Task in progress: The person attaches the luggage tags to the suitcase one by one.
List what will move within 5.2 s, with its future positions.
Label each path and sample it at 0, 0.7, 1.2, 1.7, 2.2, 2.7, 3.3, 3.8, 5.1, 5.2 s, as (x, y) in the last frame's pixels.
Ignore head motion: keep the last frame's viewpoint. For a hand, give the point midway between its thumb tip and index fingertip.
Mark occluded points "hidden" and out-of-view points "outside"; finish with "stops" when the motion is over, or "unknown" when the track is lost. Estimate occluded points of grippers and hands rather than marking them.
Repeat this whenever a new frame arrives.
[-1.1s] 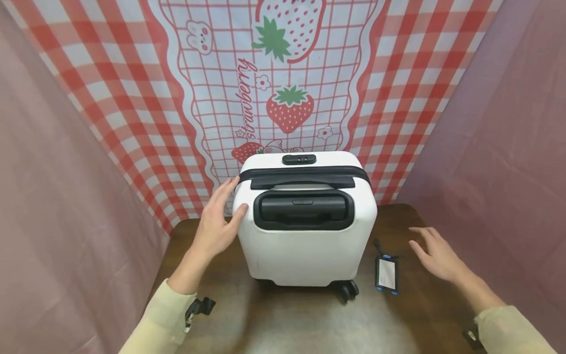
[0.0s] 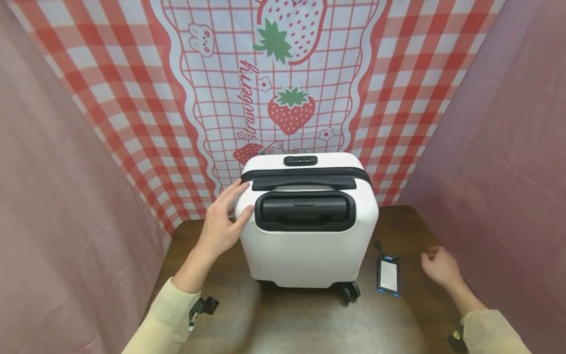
blue luggage tag with black strap: (388, 275) (388, 275) (387, 275) (387, 275) (387, 276) (391, 274) (390, 272) (389, 271) (387, 262) (389, 261)
right hand: (431, 250) (409, 259) (400, 263) (395, 260) (396, 260) (398, 255) (396, 251) (391, 253) (394, 248) (395, 246)

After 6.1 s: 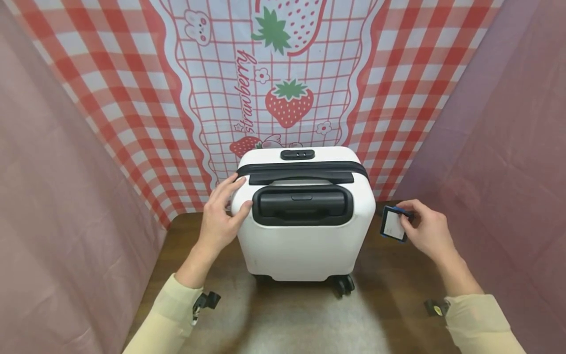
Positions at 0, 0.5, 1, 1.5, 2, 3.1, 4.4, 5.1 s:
blue luggage tag with black strap: (394, 224) (397, 210) (405, 194) (406, 178) (402, 162) (339, 182) (328, 203) (317, 219)
left hand: (255, 190) (255, 190) (255, 190) (256, 187) (273, 182) (333, 176) (332, 180) (322, 184)
right hand: (405, 211) (409, 198) (411, 182) (414, 166) (413, 149) (348, 166) (341, 181) (359, 177)

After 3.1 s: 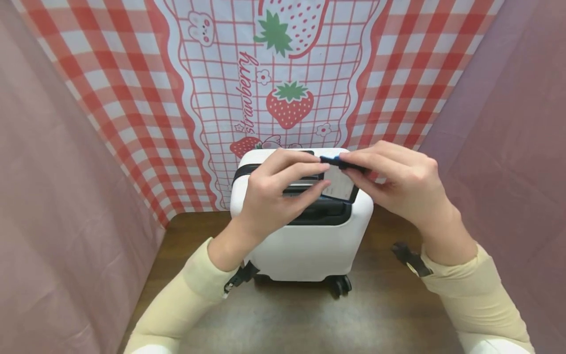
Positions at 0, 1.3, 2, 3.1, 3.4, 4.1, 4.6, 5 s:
blue luggage tag with black strap: (339, 182) (327, 202) (317, 217) (283, 224) (288, 218) (286, 208) (296, 205) (299, 205)
left hand: (333, 176) (333, 180) (322, 184) (284, 187) (288, 183) (291, 175) (294, 175) (304, 185)
right hand: (348, 166) (341, 181) (358, 178) (322, 198) (313, 211) (324, 217) (333, 215) (337, 211)

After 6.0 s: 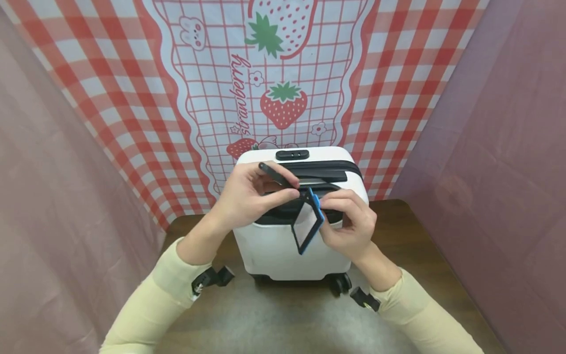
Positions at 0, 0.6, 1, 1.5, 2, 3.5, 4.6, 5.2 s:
blue luggage tag with black strap: (307, 222) (331, 214) (340, 207) (350, 205) (356, 209) (339, 212) (314, 207) (310, 205)
left hand: (303, 190) (274, 176) (254, 172) (251, 178) (253, 178) (256, 178) stops

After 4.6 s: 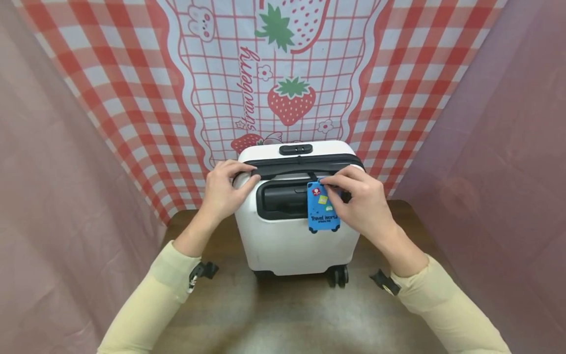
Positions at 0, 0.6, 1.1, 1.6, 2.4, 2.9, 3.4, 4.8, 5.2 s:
blue luggage tag with black strap: (323, 206) (319, 205) (320, 202) (314, 198) (312, 194) (309, 189) (310, 191) (312, 193) (313, 194)
left hand: (263, 173) (263, 172) (263, 172) (291, 145) (305, 148) (305, 155) (304, 154) (308, 157) (310, 160)
right hand: (329, 185) (323, 182) (323, 180) (320, 175) (312, 160) (314, 152) (311, 154) (311, 158) (312, 159)

